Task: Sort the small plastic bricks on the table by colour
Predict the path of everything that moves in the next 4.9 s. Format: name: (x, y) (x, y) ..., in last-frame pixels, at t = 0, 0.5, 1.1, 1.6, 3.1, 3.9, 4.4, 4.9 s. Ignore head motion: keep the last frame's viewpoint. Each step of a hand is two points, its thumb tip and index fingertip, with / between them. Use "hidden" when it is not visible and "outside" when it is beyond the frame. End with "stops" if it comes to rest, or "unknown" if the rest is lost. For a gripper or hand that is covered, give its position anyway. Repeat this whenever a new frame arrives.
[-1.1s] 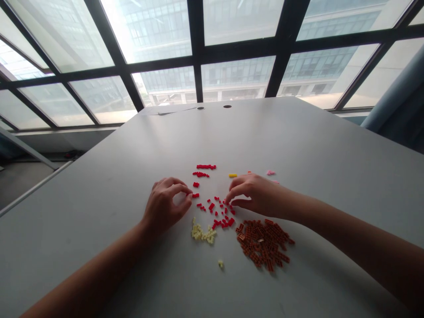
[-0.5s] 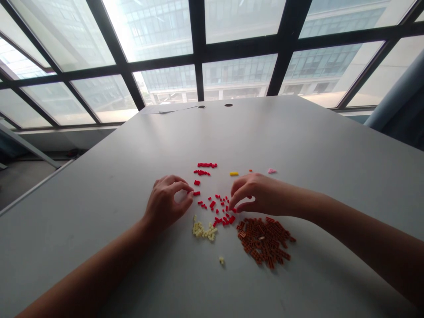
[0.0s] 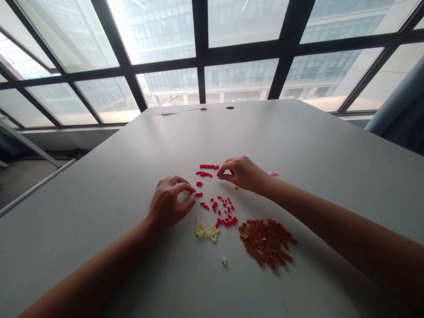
left hand: (192, 193)/(195, 194) (192, 193)/(195, 194) (191, 193)/(195, 193) (188, 189)/(193, 190) (188, 193)/(190, 190) (183, 206)/(185, 209) (184, 202)/(183, 206) (182, 197)/(182, 200)
right hand: (221, 178)/(217, 179) (225, 190)/(222, 192) (229, 210)/(229, 212) (227, 208)/(225, 211) (267, 221)/(260, 221) (274, 219)/(267, 218) stops

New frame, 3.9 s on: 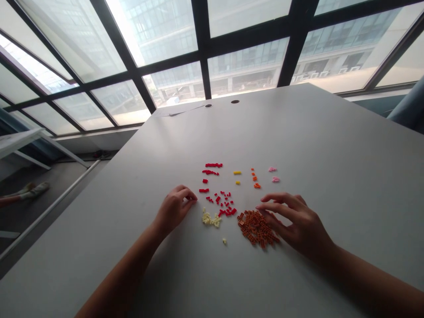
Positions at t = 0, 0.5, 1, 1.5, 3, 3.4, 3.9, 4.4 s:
right hand: (266, 210)/(260, 209) (266, 211)/(259, 210) (264, 211)/(259, 210) (225, 199)/(224, 202) (222, 200)/(217, 202) (225, 197)/(220, 199) stops

